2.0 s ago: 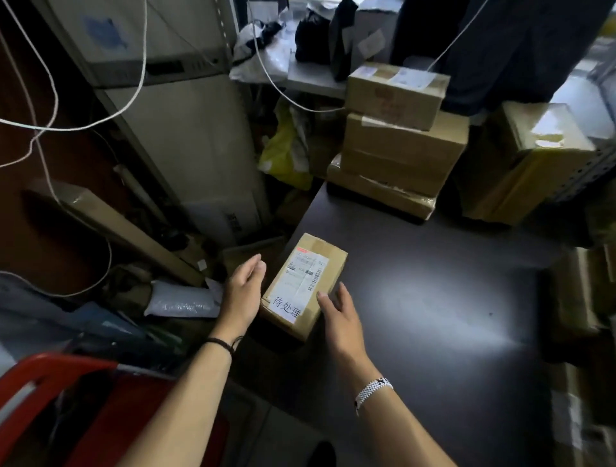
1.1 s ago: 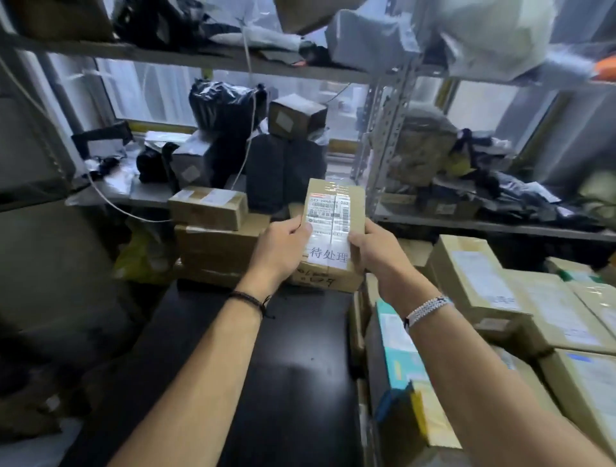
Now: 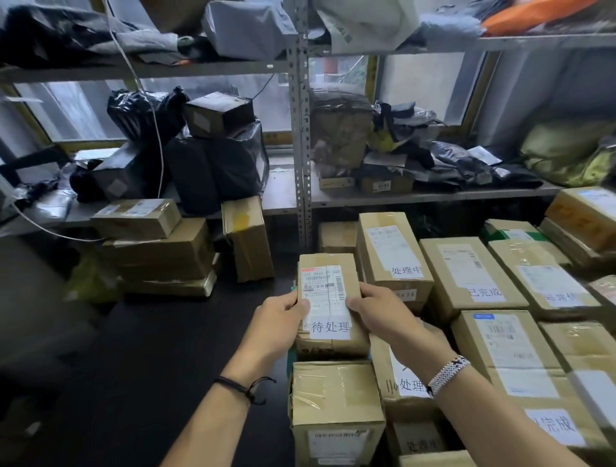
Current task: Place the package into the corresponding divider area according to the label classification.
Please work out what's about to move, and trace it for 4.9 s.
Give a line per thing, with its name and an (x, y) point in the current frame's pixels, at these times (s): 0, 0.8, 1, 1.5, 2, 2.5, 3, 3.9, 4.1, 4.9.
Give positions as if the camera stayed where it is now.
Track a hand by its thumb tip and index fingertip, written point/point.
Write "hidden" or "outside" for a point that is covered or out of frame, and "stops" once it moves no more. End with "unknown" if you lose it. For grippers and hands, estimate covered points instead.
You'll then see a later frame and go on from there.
large cardboard box with yellow tape labeled 处理中: (247, 238) (247, 238) (244, 231) (248, 234) (241, 198) (247, 175) (321, 183) (280, 201) (278, 201) (406, 199)
left hand: (306, 298)/(319, 291) (216, 230)/(215, 229) (218, 218)/(212, 219) (227, 215)/(233, 220) (196, 205)/(213, 204) (167, 214)/(183, 188) (244, 204)/(262, 182) (188, 163)/(240, 177) (222, 188)/(234, 185) (391, 186)/(396, 186)
right hand: (351, 302)/(336, 293) (234, 212)/(252, 204) (240, 211)/(260, 209) (244, 216)/(248, 217) (202, 198)/(213, 182) (187, 193)/(193, 118) (326, 178)/(333, 123) (349, 179)/(328, 187) (330, 191)/(309, 194) (487, 207)/(481, 221)

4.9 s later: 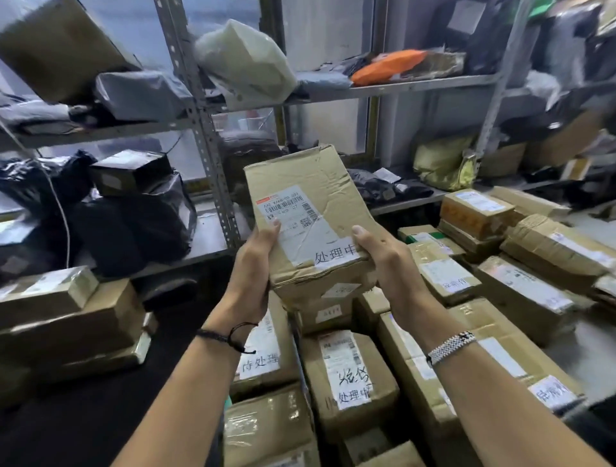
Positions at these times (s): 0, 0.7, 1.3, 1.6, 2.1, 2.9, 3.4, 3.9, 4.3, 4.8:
large cardboard box with yellow tape labeled 处理中: (310, 226) (353, 311) (357, 356) (345, 356) (351, 365) (344, 347) stops
creased cardboard box labeled 异常件: (270, 269) (270, 269) (270, 269) (270, 269) (270, 269) (270, 269) (270, 269) (270, 269) (269, 263) (284, 270)
left hand: (281, 220)/(291, 219) (341, 302)/(347, 317) (339, 351)/(330, 351) (329, 351)/(315, 340) (334, 354)/(310, 341) (284, 293)/(296, 286) (207, 233)/(224, 235) (233, 247)/(236, 254) (245, 258)/(250, 262) (265, 268)/(259, 284)
right hand: (356, 226)/(352, 238) (424, 315)/(405, 307) (424, 371)/(407, 351) (413, 372)/(397, 351) (409, 370)/(395, 360) (365, 277)/(359, 260) (250, 229)/(253, 235) (246, 236)/(254, 248) (255, 252)/(261, 260) (272, 263)/(278, 271)

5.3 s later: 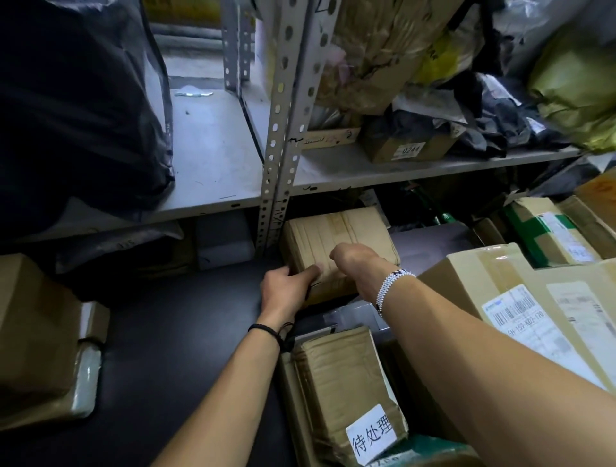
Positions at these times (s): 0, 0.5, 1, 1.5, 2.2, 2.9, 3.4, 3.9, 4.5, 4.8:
creased cardboard box labeled 异常件: (339, 250) (300, 269) (264, 277) (197, 278) outside hidden hidden hidden outside outside
left hand: (323, 261)/(309, 277) (273, 287)/(256, 280) (223, 306)/(213, 295) (137, 346)/(145, 327) outside unknown
right hand: (336, 251)/(339, 266) (336, 249)/(353, 243) (300, 263)/(309, 260) (226, 276)/(231, 233) unknown

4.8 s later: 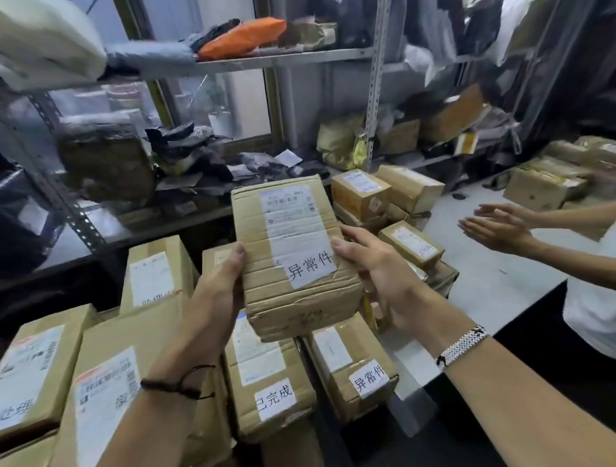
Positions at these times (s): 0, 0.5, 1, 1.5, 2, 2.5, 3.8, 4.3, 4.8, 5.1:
creased cardboard box labeled 异常件: (295, 255) (303, 233) (301, 233) (300, 238) stops
left hand: (243, 246)/(268, 250) (269, 222)/(278, 234) (267, 219)/(277, 236) (266, 226)/(275, 234) (225, 215)/(233, 213) outside outside outside outside outside
right hand: (335, 240)/(329, 225) (327, 207)/(316, 211) (321, 209)/(312, 214) (324, 206)/(325, 205) (272, 197)/(269, 184) outside outside outside outside outside

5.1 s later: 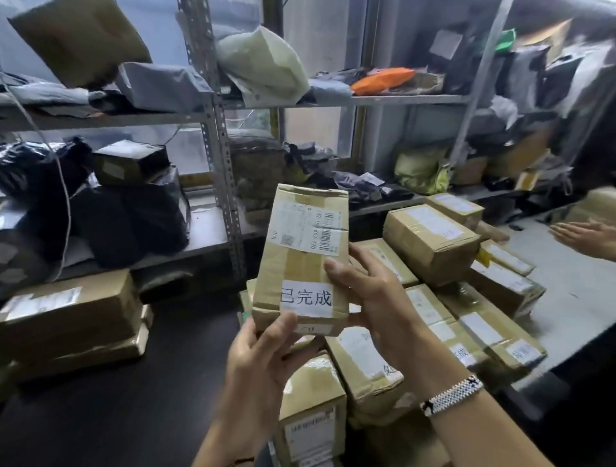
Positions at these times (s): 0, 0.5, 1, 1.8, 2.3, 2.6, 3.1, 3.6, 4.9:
small flat cardboard box labeled 已完成: (303, 258) (379, 235) (384, 218) (379, 245) (377, 256) (386, 251) stops
large cardboard box labeled 待处理 and 0332: (67, 316) (67, 316) (67, 316) (67, 316) (67, 316) (67, 316) (67, 316) (88, 312) (102, 333)
long narrow cardboard box labeled 异常件: (77, 358) (77, 358) (77, 358) (77, 358) (77, 358) (77, 358) (77, 358) (77, 358) (78, 395)
left hand: (299, 321)/(300, 298) (378, 250)/(376, 232) (391, 215)/(389, 214) (377, 230)/(377, 241) (376, 239)/(372, 254) (320, 215)/(319, 225) (75, 274)/(90, 269) (11, 309)/(3, 313) (27, 338)/(51, 339)
right hand: (327, 265)/(328, 242) (407, 228)/(395, 220) (417, 201)/(407, 214) (405, 227)/(405, 237) (397, 238)/(396, 239) (343, 214)/(341, 202) (125, 255)/(122, 256) (101, 290)/(129, 290) (95, 320)/(118, 320)

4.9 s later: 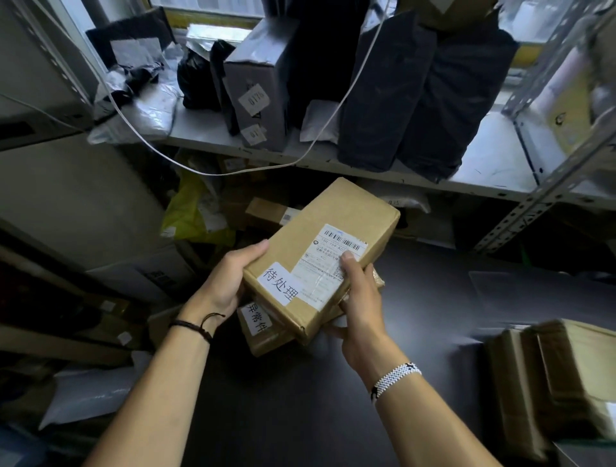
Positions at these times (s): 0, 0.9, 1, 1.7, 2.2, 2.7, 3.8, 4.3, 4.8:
large cardboard box labeled 待处理 and 0332: (322, 255) outside hidden hidden hidden hidden hidden hidden hidden
long narrow cardboard box labeled 异常件: (289, 325) hidden hidden (309, 312) stops

